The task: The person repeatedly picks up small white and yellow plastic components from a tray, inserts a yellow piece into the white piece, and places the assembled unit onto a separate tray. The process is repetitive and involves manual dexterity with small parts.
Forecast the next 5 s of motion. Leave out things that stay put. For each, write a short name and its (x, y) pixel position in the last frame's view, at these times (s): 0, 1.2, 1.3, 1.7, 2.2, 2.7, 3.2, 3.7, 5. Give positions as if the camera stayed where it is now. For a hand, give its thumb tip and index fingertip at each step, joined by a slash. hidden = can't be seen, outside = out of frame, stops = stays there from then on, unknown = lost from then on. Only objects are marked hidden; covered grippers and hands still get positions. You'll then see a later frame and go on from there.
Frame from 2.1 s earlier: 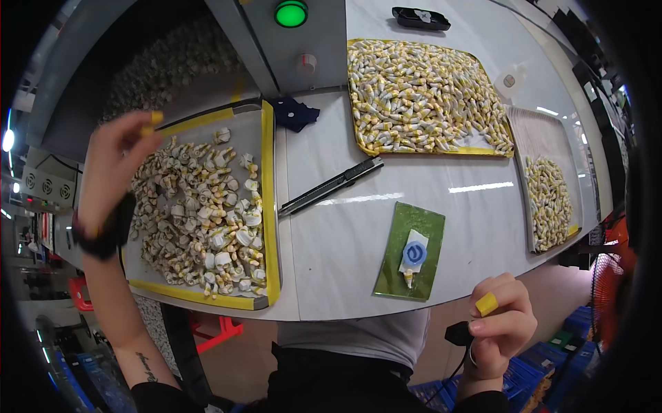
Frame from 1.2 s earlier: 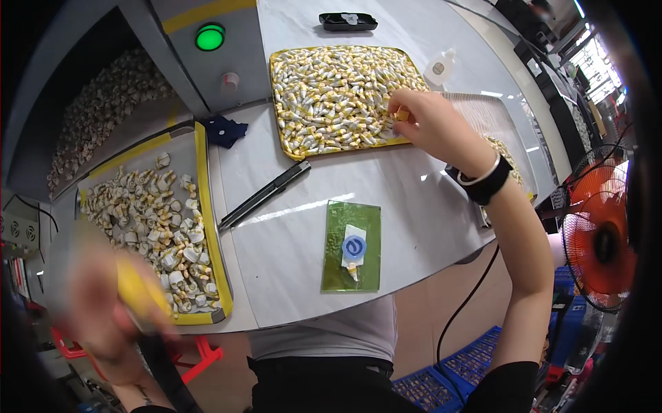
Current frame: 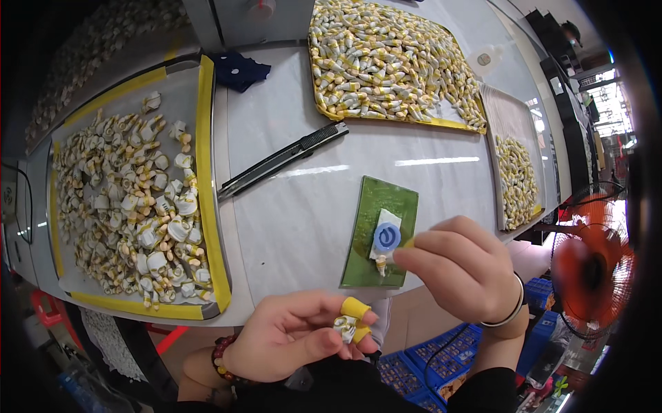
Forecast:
white plastic figurine torso: (344, 328) (367, 346) (366, 347) (341, 357) (320, 367) (325, 374) (320, 367) (346, 368) (342, 359)
white and yellow figurine arm: hidden (384, 356) (385, 357) (359, 370) (333, 380) (339, 390) (338, 382) (366, 380) (342, 370)
white and yellow figurine arm: hidden hidden hidden hidden hidden (425, 250) (405, 299) (373, 360) (357, 378)
left hand: (339, 342)/(363, 312) (367, 366)/(376, 323) (371, 373)/(371, 324) (354, 381)/(350, 339) (327, 391)/(324, 343) (331, 403)/(332, 350) (339, 389)/(322, 345) (349, 376)/(354, 353) (345, 372)/(353, 341)
right hand: (423, 271)/(414, 252) (408, 356)/(400, 351) (412, 355)/(402, 353) (481, 318)/(474, 313) (515, 171)/(515, 163) (447, 252)/(439, 237) (412, 259)/(404, 240) (385, 355)/(391, 356) (371, 364)/(367, 355)

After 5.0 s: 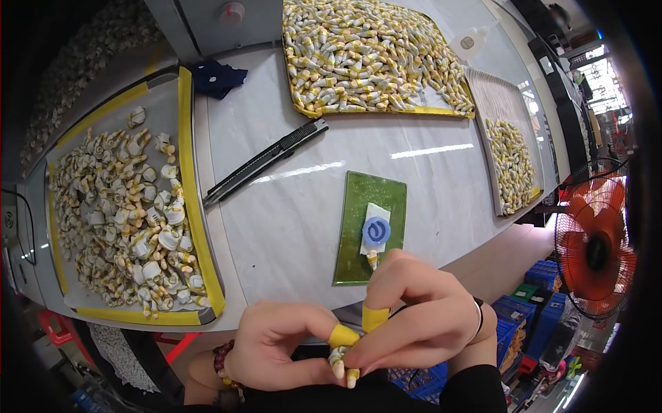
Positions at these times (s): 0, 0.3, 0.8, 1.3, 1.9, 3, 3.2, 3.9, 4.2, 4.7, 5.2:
white plastic figurine torso: (338, 357) (342, 356) (143, 302) hidden hidden hidden hidden hidden hidden hidden hidden
white and yellow figurine arm: (338, 369) (345, 367) (157, 319) hidden hidden hidden hidden hidden hidden hidden hidden
white and yellow figurine arm: (353, 376) (358, 376) (160, 311) hidden hidden hidden hidden hidden hidden hidden hidden
white plastic figurine torso: hidden hidden hidden hidden hidden hidden (252, 406) (300, 361) (301, 353) (299, 348) (307, 342)
left hand: (342, 370)/(348, 339) (346, 371)/(351, 348) (156, 314)/(133, 278) (84, 92)/(77, 85) (82, 104)/(79, 96) outside outside/(266, 398) (277, 387)/(318, 342) (280, 379)/(315, 335) (283, 374)/(313, 330) (290, 360)/(321, 324)
right hand: (366, 362)/(360, 353) (356, 372)/(357, 360) (386, 372)/(393, 345) (437, 302)/(448, 293) (464, 282)/(472, 271) (451, 102)/(450, 95) (450, 98)/(452, 93) (448, 103)/(451, 98) (443, 101)/(448, 93) (452, 129)/(446, 125) (415, 245)/(412, 234)

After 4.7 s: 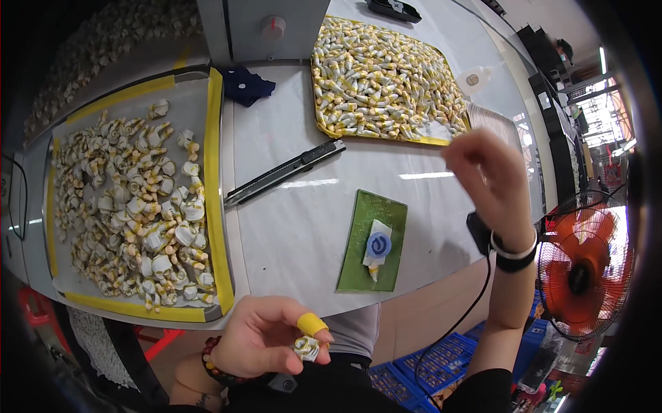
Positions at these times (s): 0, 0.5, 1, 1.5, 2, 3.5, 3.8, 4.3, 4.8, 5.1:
white plastic figurine torso: (306, 348) (318, 342) (332, 339) (350, 341) (355, 348) (332, 346) (323, 346) (319, 350) (316, 349) (334, 359)
white and yellow figurine arm: hidden (399, 252) (385, 285) (362, 332) hidden (347, 356) (339, 357) (337, 361) (333, 360) (355, 369)
white and yellow figurine arm: hidden hidden hidden hidden hidden hidden hidden (401, 249) (391, 300) (381, 337)
left hand: (290, 372)/(319, 332) (306, 356)/(329, 326) (318, 346)/(341, 328) (331, 327)/(355, 340) (343, 332)/(357, 342) (341, 367)/(335, 326) (329, 365)/(329, 325) (329, 375)/(319, 331) (330, 379)/(314, 329) (345, 387)/(336, 346)
right hand: (457, 161)/(452, 157) (414, 261)/(414, 251) (409, 266)/(398, 252) (391, 324)/(382, 314) (379, 333)/(379, 322) (502, 188)/(501, 177) (523, 179)/(518, 175) (418, 258)/(420, 248) (406, 262)/(398, 256) (390, 325)/(403, 329)

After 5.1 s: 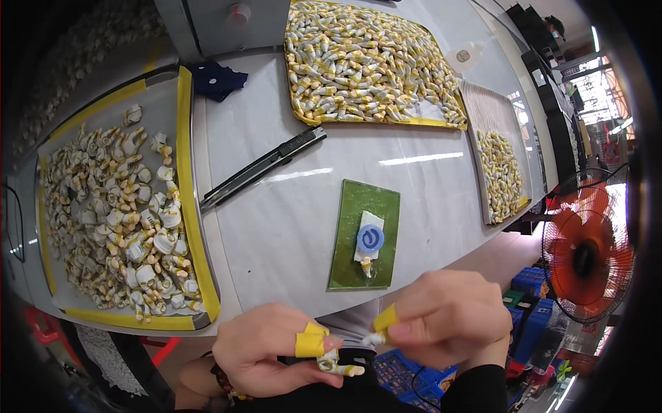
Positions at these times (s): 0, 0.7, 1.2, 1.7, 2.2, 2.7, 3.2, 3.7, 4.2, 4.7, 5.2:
white plastic figurine torso: (328, 361) (342, 368) (344, 370) (339, 352) (340, 356) (259, 376) hidden hidden hidden hidden hidden
white and yellow figurine arm: (351, 371) (359, 375) (358, 377) (354, 366) (344, 366) (273, 391) hidden hidden hidden hidden hidden
white and yellow figurine arm: (374, 339) (356, 359) (355, 361) (357, 350) (357, 374) (279, 385) hidden hidden hidden hidden hidden
white plastic figurine torso: hidden hidden hidden hidden hidden hidden hidden hidden (311, 334) (311, 343) (303, 355)
left hand: (342, 389)/(329, 349) (349, 375)/(337, 357) (352, 376)/(337, 361) (345, 352)/(340, 324) (345, 368)/(348, 344) (255, 378)/(244, 351) (77, 83)/(71, 67) (23, 171)/(45, 152) (309, 338)/(339, 329) (292, 360)/(335, 333) (281, 381)/(317, 336)
right hand: (385, 325)/(398, 330) (363, 351)/(371, 352) (362, 355)/(383, 355) (364, 352)/(372, 350) (363, 363)/(361, 355) (366, 379)/(371, 367) (419, 322)/(431, 320) (481, 162)/(483, 151) (439, 103)/(438, 98) (443, 109)/(442, 99) (447, 104)/(444, 96)

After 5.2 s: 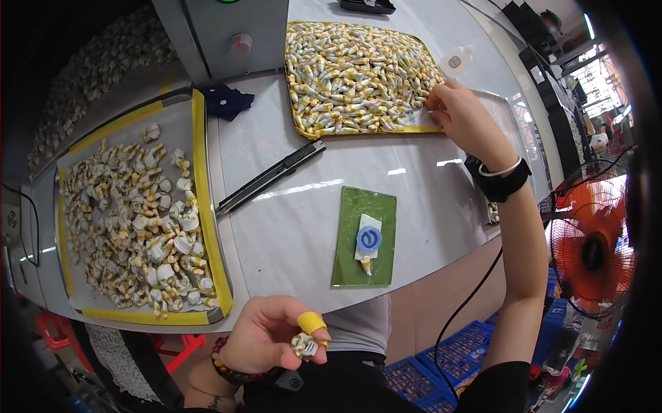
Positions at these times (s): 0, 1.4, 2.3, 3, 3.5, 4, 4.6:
white plastic figurine torso: (304, 346) (331, 334) (351, 344) (350, 344) (304, 348) (302, 347) (298, 345)
white and yellow figurine arm: hidden (387, 258) hidden (362, 349) (309, 359) stops
white and yellow figurine arm: hidden hidden hidden hidden hidden (505, 140) (482, 187)
left hand: (282, 368)/(317, 329) (311, 332)/(344, 330) (338, 333)/(355, 340) (359, 358)/(354, 331) (295, 372)/(315, 331) (298, 374)/(314, 332) (298, 374)/(309, 327)
right hand: (439, 109)/(436, 102) (406, 264)/(398, 251) (371, 335)/(358, 328) (391, 347)/(381, 340) (503, 154)/(502, 142) (510, 144)/(508, 138) (399, 255)/(401, 245)

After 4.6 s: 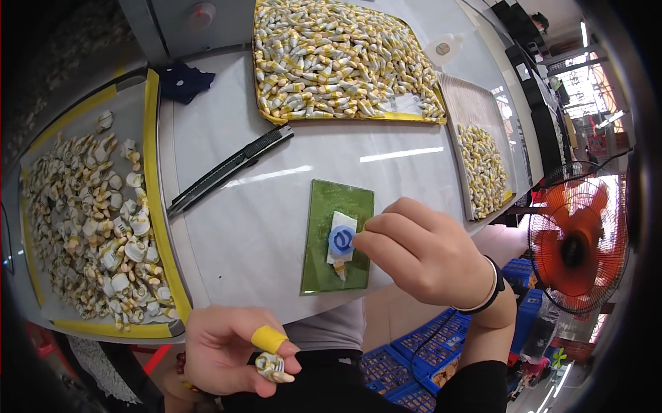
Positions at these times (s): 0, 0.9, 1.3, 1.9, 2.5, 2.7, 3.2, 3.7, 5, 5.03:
white plastic figurine torso: (269, 364) (317, 367) (318, 370) (316, 359) (314, 359) (318, 361) (328, 371) (325, 371) hidden hidden
white and yellow figurine arm: (281, 377) (339, 373) (337, 377) (331, 368) (316, 365) (322, 366) (321, 378) (320, 378) hidden hidden
white and yellow figurine arm: (470, 183) (333, 357) (327, 360) (325, 350) (327, 376) (333, 377) (335, 386) (333, 386) hidden hidden
left hand: (272, 396)/(280, 344) (330, 376)/(319, 349) (325, 372)/(311, 354) (331, 353)/(313, 339) (319, 375)/(313, 348) (326, 376)/(317, 354) (326, 381)/(326, 356) (328, 383)/(325, 358) (44, 96)/(42, 84) (46, 87)/(44, 75)
right hand: (378, 257)/(381, 246) (346, 353)/(350, 349) (338, 360)/(344, 354) (335, 350)/(340, 347) (334, 372)/(332, 362) (343, 366)/(335, 361) (347, 374)/(347, 362) (345, 371)/(348, 368) (401, 346)/(411, 321) (403, 345)/(413, 320)

